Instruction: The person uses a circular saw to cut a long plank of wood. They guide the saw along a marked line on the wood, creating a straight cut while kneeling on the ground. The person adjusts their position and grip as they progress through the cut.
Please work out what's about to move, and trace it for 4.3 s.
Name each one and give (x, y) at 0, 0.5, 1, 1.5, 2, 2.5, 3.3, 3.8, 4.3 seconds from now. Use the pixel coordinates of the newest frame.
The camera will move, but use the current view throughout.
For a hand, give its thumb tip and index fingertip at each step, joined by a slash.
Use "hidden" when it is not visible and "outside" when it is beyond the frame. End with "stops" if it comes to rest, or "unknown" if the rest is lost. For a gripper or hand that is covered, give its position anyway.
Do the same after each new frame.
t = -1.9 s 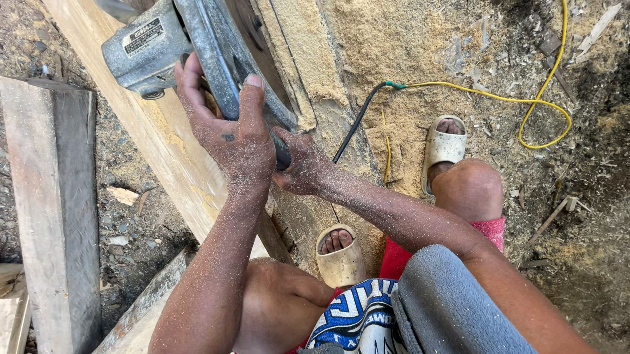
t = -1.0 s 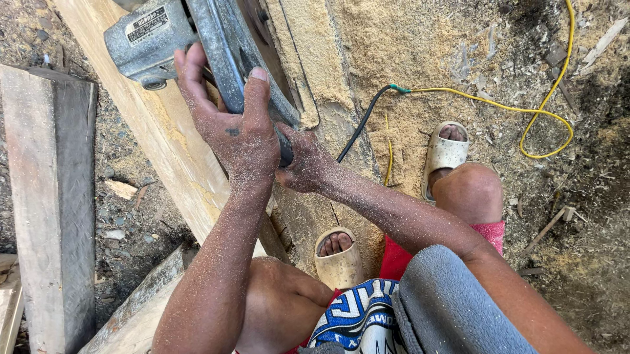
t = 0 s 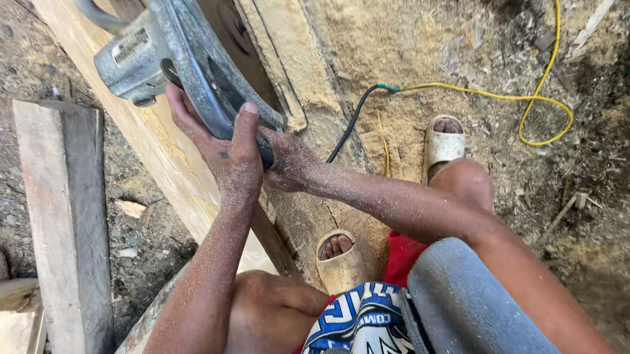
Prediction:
grey circular saw: (187, 54) (190, 49) (196, 65) (213, 95) (206, 82) (188, 43) (208, 76) (211, 81) (205, 53)
left hand: (251, 108)/(169, 90) (246, 111)/(175, 89) (254, 130)/(180, 105) (273, 159)/(206, 139) (275, 146)/(205, 129) (254, 99)/(181, 83) (229, 140)/(196, 115) (285, 182)/(273, 153) (276, 147)/(261, 119)
right hand: (262, 172)/(251, 123) (255, 169)/(244, 126) (259, 182)/(249, 135) (276, 204)/(264, 160) (276, 198)/(265, 166) (264, 158)/(261, 135) (270, 181)/(267, 162) (270, 193)/(267, 167) (253, 161)/(252, 131)

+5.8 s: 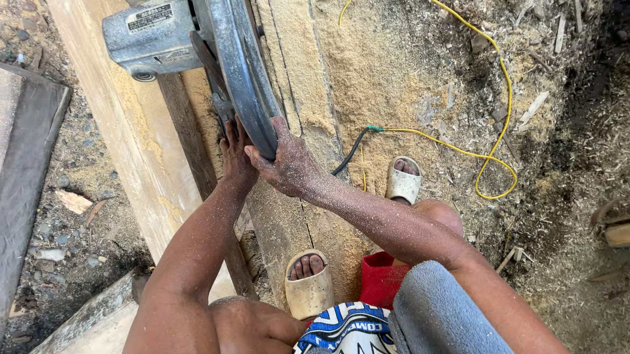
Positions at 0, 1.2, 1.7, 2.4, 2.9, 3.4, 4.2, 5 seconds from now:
grey circular saw: (212, 41) (211, 47) (210, 35) (227, 53) (235, 45) (227, 43) outside outside
left hand: (253, 154)/(253, 126) (255, 148)/(251, 117) (260, 145)/(248, 115) outside outside outside (246, 12)/outside (253, 10)/outside
right hand: (248, 153)/(265, 123) (243, 144)/(262, 109) (244, 145)/(264, 116) (241, 134)/(259, 107) (244, 135)/(260, 93) (241, 128)/(252, 97) (238, 101)/(254, 75) (245, 127)/(252, 109)

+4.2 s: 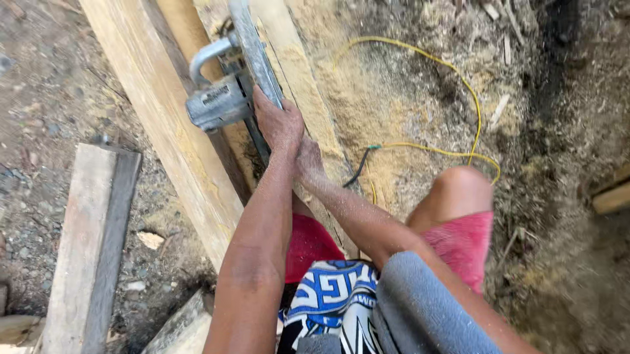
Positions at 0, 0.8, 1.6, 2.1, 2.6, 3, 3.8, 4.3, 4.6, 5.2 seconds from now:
grey circular saw: (244, 88) (255, 80) (250, 71) (248, 82) (246, 75) (230, 67) (257, 87) (252, 72) (248, 71) (247, 73)
left hand: (281, 98)/(249, 86) (286, 98)/(255, 83) (282, 99)/(255, 80) (293, 110)/(260, 92) (298, 93)/(260, 75) (285, 87)/(249, 79) (296, 96)/(256, 77) (294, 92)/(256, 73) (287, 89)/(250, 69) (282, 97)/(248, 80)
right hand: (280, 148)/(287, 131) (283, 164)/(286, 151) (279, 158)/(283, 149) (290, 172)/(295, 165) (293, 162)/(302, 158) (290, 146)/(298, 143) (302, 175)/(305, 174) (296, 171)/(306, 169) (291, 166)/(303, 161) (277, 160)/(289, 147)

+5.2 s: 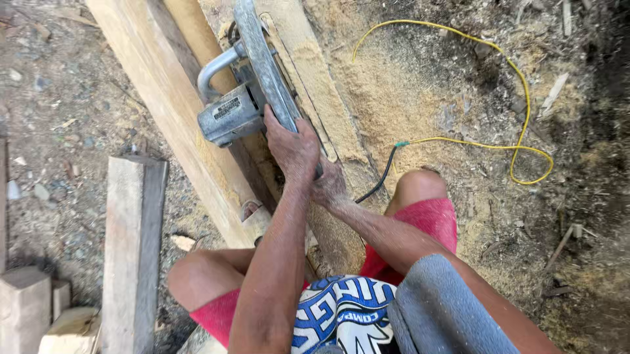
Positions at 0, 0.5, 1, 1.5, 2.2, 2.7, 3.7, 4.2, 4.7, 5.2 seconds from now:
grey circular saw: (259, 93) (260, 89) (258, 87) (261, 83) (255, 78) (259, 78) (264, 93) (265, 98) (255, 76) (252, 75)
left hand: (297, 119)/(259, 105) (292, 111)/(257, 97) (286, 111)/(253, 94) (287, 109)/(256, 92) (284, 103)/(251, 85) (285, 102)/(253, 86) (292, 119)/(257, 102) (305, 133)/(269, 118) (292, 104)/(254, 92) (289, 100)/(252, 85)
right hand: (296, 181)/(309, 164) (289, 178)/(299, 153) (288, 175)/(297, 150) (287, 171)/(297, 147) (287, 168)/(292, 144) (286, 161)/(296, 137) (298, 180)/(305, 165) (300, 186)/(304, 170) (294, 167)/(299, 154) (296, 172)/(300, 153)

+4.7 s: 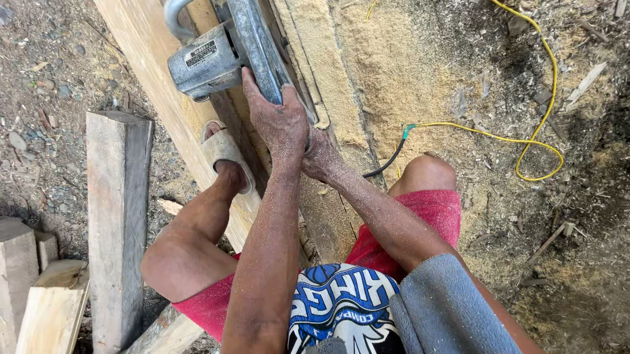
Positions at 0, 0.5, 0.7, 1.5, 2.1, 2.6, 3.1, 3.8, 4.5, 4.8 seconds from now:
left hand: (285, 89)/(241, 70) (282, 84)/(238, 63) (281, 82)/(238, 62) (319, 113)/(263, 105) (313, 111)/(287, 104) (316, 114)/(291, 103) (315, 108)/(283, 96) (311, 104)/(276, 91) (310, 100)/(283, 91) (308, 100)/(282, 93)
right hand: (286, 153)/(292, 137) (288, 158)/(294, 137) (285, 154)/(291, 133) (316, 119)/(303, 121) (316, 121)/(292, 121) (317, 120)/(308, 120) (323, 117)/(283, 110) (302, 119)/(290, 117) (279, 145)/(291, 114) (288, 149)/(304, 114)

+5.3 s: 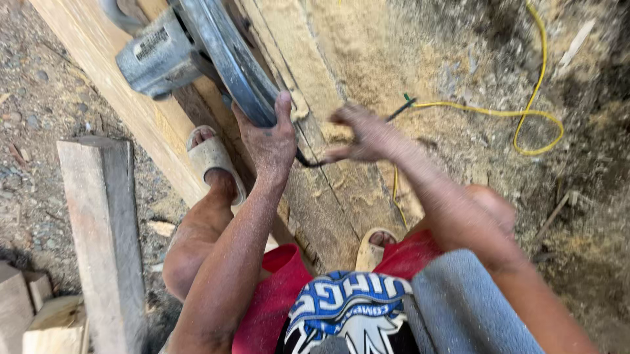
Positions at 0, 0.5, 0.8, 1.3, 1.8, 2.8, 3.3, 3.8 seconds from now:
grey circular saw: (202, 41) (207, 38) (205, 42) (207, 40) (216, 64) (196, 26) (195, 26) (214, 58)
left hand: (286, 90)/(242, 85) (256, 103)/(252, 99) (206, 70)/(197, 50) (198, 63)/(211, 49) (218, 99)/(231, 87) (192, 54)/(203, 42) (188, 50)/(204, 36) (211, 89)/(226, 75)
right hand: (328, 161)/(333, 121) (258, 131)/(262, 109) (257, 124)/(266, 106) (256, 132)/(273, 102) (274, 166)/(278, 142) (254, 125)/(263, 101) (251, 130)/(264, 105) (271, 152)/(278, 132)

